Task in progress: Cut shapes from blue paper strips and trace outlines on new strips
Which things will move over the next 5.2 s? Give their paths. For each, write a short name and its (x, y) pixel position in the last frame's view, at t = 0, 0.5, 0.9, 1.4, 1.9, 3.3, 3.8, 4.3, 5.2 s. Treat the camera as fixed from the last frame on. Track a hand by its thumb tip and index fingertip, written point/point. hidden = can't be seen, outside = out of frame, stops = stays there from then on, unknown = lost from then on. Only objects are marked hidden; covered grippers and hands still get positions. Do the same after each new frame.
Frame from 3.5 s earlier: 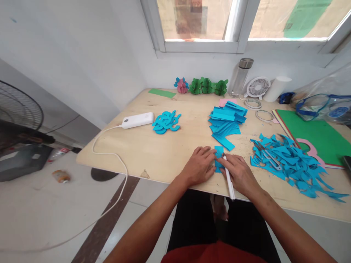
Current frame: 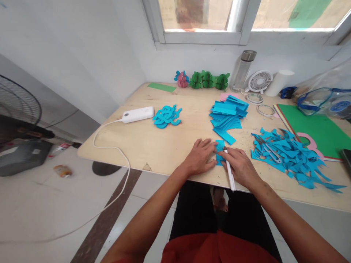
white pen: (230, 170) (230, 170) (230, 169) (245, 161) (238, 139) (234, 136) (234, 137) (235, 138) (237, 140)
right hand: (223, 161)/(215, 152) (224, 161)/(215, 152) (223, 161)/(216, 152) (229, 153)/(222, 146) (221, 138)/(222, 138) (218, 138)/(219, 139) (219, 139)/(219, 140) (220, 139)/(220, 141) (222, 142)/(222, 144)

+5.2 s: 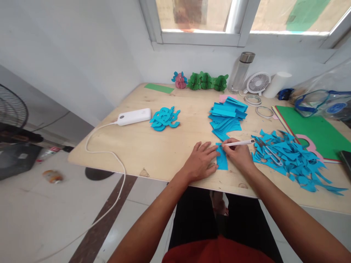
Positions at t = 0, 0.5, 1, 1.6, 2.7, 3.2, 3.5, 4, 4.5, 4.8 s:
white pen: (239, 143) (240, 146) (240, 147) (242, 150) (243, 152) (243, 154) (243, 155) (247, 153) (244, 154) (243, 153)
right hand: (223, 145)/(223, 147) (225, 147)/(224, 149) (225, 147)/(224, 149) (227, 150)/(226, 151) (227, 152)/(226, 153) stops

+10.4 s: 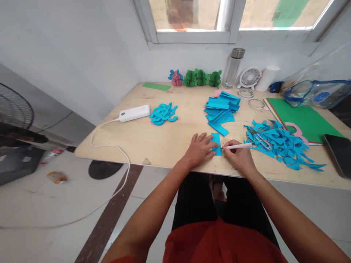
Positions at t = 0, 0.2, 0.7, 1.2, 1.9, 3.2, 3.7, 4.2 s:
white pen: (239, 146) (239, 147) (239, 147) (239, 149) (235, 155) (243, 154) (236, 156) (235, 156)
right hand: (224, 148)/(224, 149) (224, 149)/(224, 150) (225, 150)/(224, 151) (225, 150)/(225, 152) (222, 151)/(220, 148) (223, 151)/(221, 151) (218, 155)/(219, 156) (217, 155)/(218, 157)

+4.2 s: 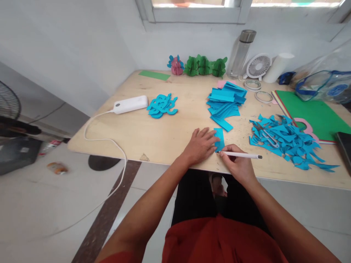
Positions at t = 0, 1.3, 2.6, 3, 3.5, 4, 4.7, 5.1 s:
white pen: (240, 155) (238, 155) (243, 154) (244, 154) (244, 154) (246, 153) (246, 152) (252, 151)
right hand: (221, 153)/(222, 155) (220, 153)/(221, 155) (225, 152)/(226, 154) (225, 151)/(227, 154) (225, 151)/(227, 154) (227, 150)/(228, 153) (228, 149)/(229, 152) (230, 146)/(231, 148)

